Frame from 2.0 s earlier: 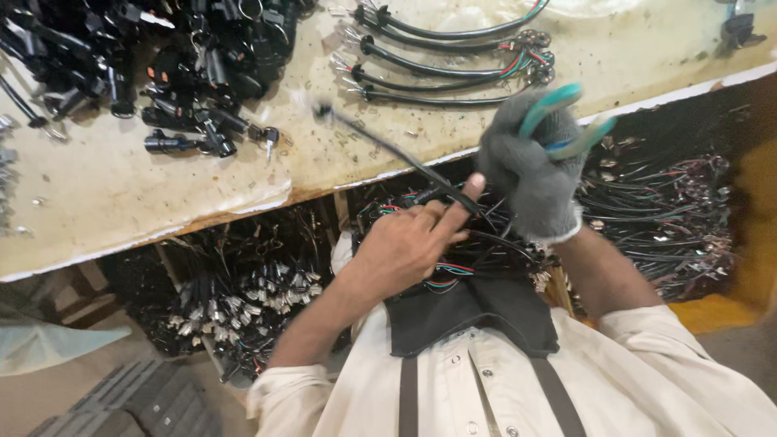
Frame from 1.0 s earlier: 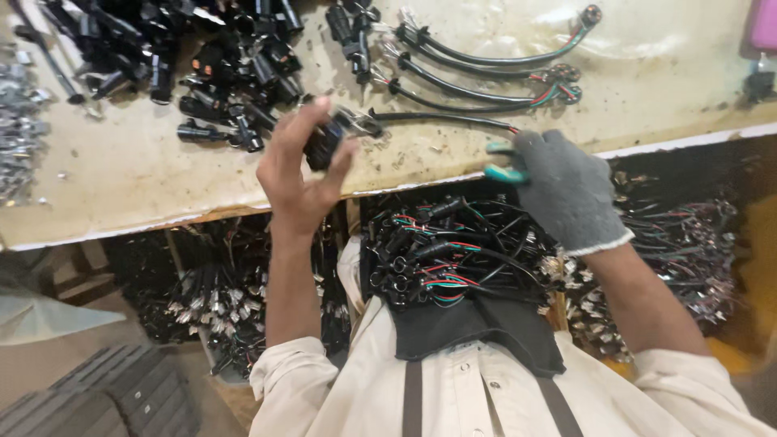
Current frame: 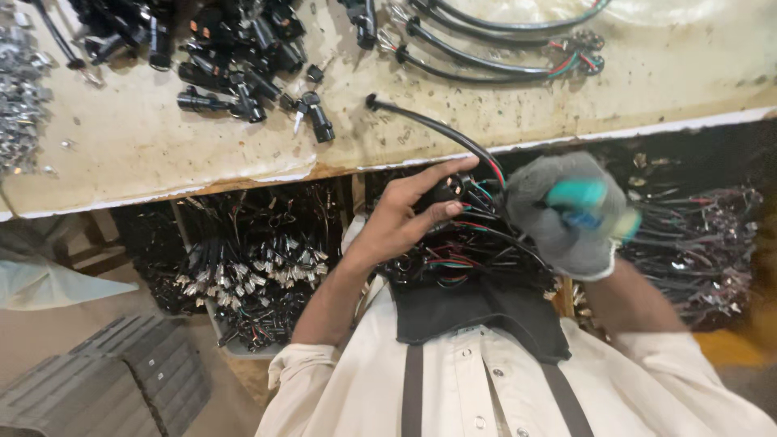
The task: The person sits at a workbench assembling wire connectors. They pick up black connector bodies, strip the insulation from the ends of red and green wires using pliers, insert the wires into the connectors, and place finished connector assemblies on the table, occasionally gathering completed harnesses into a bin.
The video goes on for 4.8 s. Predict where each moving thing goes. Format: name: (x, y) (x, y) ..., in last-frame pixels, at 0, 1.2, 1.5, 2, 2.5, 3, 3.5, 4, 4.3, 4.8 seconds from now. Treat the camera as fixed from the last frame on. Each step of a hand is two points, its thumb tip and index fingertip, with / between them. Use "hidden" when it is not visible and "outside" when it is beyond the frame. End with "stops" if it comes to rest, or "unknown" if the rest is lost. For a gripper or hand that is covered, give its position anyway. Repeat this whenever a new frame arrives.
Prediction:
teal-handled pliers: (583, 209) (556, 74) (562, 144) (510, 128) (516, 153) (507, 237) (638, 200) (557, 134) (543, 136) (544, 129)
black cable with red and green wires: (476, 80) (479, 114) (474, 116) (456, 103) (482, 96) (482, 96) (482, 96) (471, 116) (456, 111) (466, 108)
black cable with red and green wires: (483, 64) (476, 81) (452, 102) (443, 88) (481, 60) (442, 120) (409, 146) hidden hidden hidden
black ignition switch body: hidden (479, 161) (457, 150) (426, 128) (419, 134) (464, 181) (451, 210) hidden hidden hidden
black ignition switch body: (367, 27) (367, 27) (367, 27) (367, 27) (367, 27) (367, 27) (367, 27) (367, 27) (343, 43) (348, 71)
left hand: (461, 211)/(467, 171) (493, 168)/(491, 131) (470, 155)/(465, 124) (445, 129)/(440, 107) (437, 138)/(439, 111) (483, 187)/(490, 166) (475, 217)/(475, 189) (411, 132)/(387, 97) (349, 52)/(327, 23) (375, 77)/(347, 53)
right hand: (500, 194)/(504, 190) (595, 53)/(586, 25) (567, 115)/(569, 90) (546, 127)/(526, 99) (522, 155)/(526, 135) (511, 206)/(506, 196) (572, 190)/(567, 192) (555, 131)/(563, 105) (552, 159)/(554, 115) (544, 130)/(569, 113)

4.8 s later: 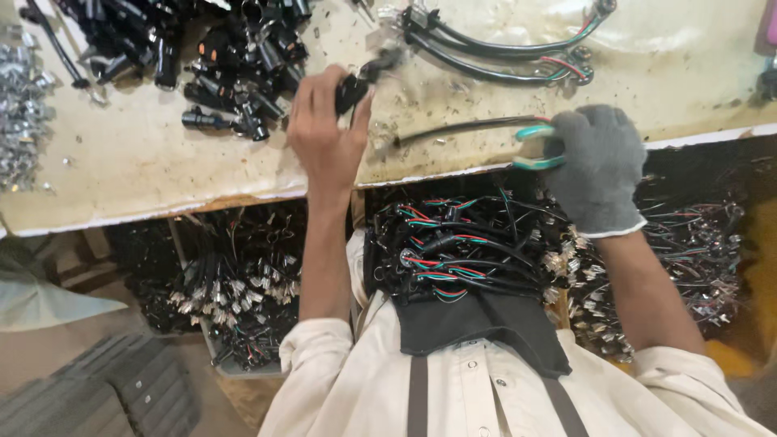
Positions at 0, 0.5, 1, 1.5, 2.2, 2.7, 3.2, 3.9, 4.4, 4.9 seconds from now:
teal-handled pliers: (537, 147) (574, 203) (553, 204) (616, 163) (553, 129) (543, 121) (578, 186) (634, 195) (564, 133) (522, 164)
black cable with red and green wires: (461, 126) (417, 121) (405, 141) (420, 173) hidden hidden hidden hidden hidden hidden
black cable with red and green wires: (495, 57) (495, 57) (495, 57) (495, 57) (495, 57) (493, 77) (489, 109) (398, 178) hidden hidden
black cable with red and green wires: (488, 76) (488, 76) (488, 76) (488, 76) (479, 91) (492, 92) (492, 92) (492, 92) (490, 96) (498, 72)
black ignition switch body: (350, 92) (439, 196) (452, 205) hidden hidden hidden hidden hidden hidden hidden
black ignition switch body: (325, 138) (325, 138) (325, 138) (325, 138) (330, 134) (433, 188) (451, 200) (445, 226) hidden hidden
black ignition switch body: hidden (281, 108) (281, 108) (281, 108) (281, 108) (281, 108) (281, 108) (281, 108) (283, 112) (392, 156)
left hand: (374, 97)/(348, 74) (446, 207)/(456, 180) (469, 211)/(468, 184) (473, 257)/(486, 200) (345, 139)/(329, 115) (427, 197)/(446, 167) (446, 205)/(467, 192) (464, 229)/(470, 202) (321, 133)/(296, 123) (389, 178)/(390, 131)
right hand: (536, 147)/(560, 132) (503, 183)/(512, 175) (509, 198)/(515, 185) (551, 174)/(549, 168) (541, 126)/(565, 116) (540, 121)/(572, 105) (530, 163)/(533, 156) (534, 202)/(530, 199) (563, 134)/(568, 107) (528, 151)/(542, 142)

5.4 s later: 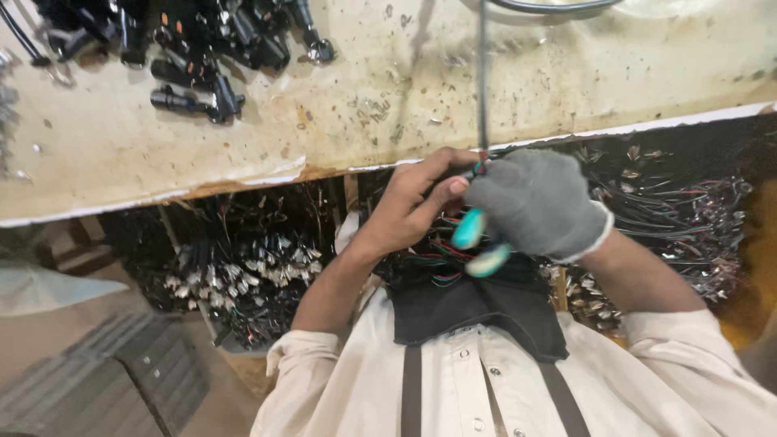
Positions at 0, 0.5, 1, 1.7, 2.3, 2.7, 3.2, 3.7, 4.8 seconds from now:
teal-handled pliers: (480, 243) (533, 210) (620, 250) (662, 276) (579, 75) (541, 93) (483, 256) (661, 216) hidden
black cable with red and green wires: (483, 85) (427, 108) (406, 149) (416, 158) hidden hidden hidden hidden hidden
black cable with red and green wires: (559, 7) (559, 7) (559, 7) (559, 7) (498, 41) (517, 3) (519, 155) (477, 133) hidden
black ignition switch body: (452, 180) (445, 196) (447, 204) (449, 235) hidden hidden hidden hidden hidden
black ignition switch body: hidden hidden hidden hidden hidden (404, 63) (458, 182) (443, 208) hidden
left hand: (459, 181)/(475, 160) (465, 191)/(473, 168) (446, 202)/(467, 177) (450, 226)/(447, 136) outside (406, 78)/(418, 37) (464, 182)/(479, 164) (460, 203)/(477, 182) (483, 269)/(509, 214)
right hand: (494, 200)/(490, 190) (480, 198)/(484, 194) (545, 202)/(530, 213) (521, 203)/(519, 187) (592, 82)/(585, 73) (539, 107)/(570, 93) (489, 207)/(493, 204) (548, 188)/(543, 180) (509, 172)/(533, 169)

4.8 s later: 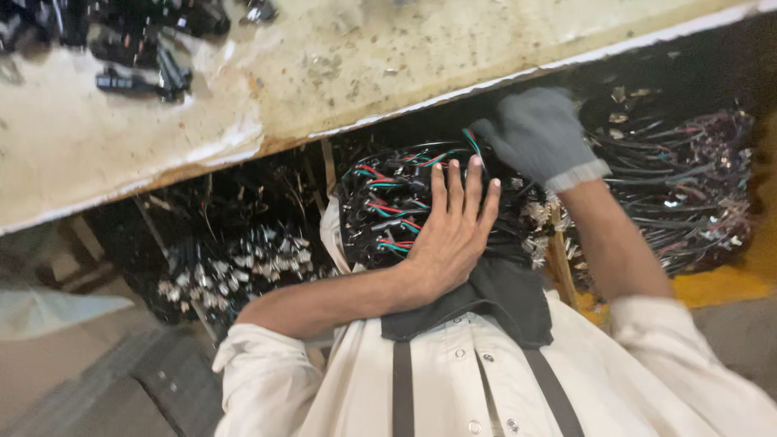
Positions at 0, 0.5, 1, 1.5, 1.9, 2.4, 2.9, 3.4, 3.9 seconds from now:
bundle of black wire harnesses: (437, 206) (472, 189) (492, 157) (491, 165) (495, 165) (512, 139) (309, 186) (274, 293) (285, 271)
left hand: (472, 237)/(491, 174) (440, 218)/(483, 139) (473, 178)/(498, 124) (469, 192)/(502, 126) (482, 188)/(508, 134) (503, 175)/(523, 73) (354, 196)/(236, 163) (318, 251)/(274, 244) (353, 241)/(307, 226)
right hand: (491, 135)/(515, 129) (492, 200)/(497, 176) (494, 173)/(521, 125) (484, 233)/(504, 224) (487, 229)/(502, 215) (500, 141)/(490, 131) (384, 126)/(364, 121) (313, 287)/(317, 283) (358, 266)/(351, 255)

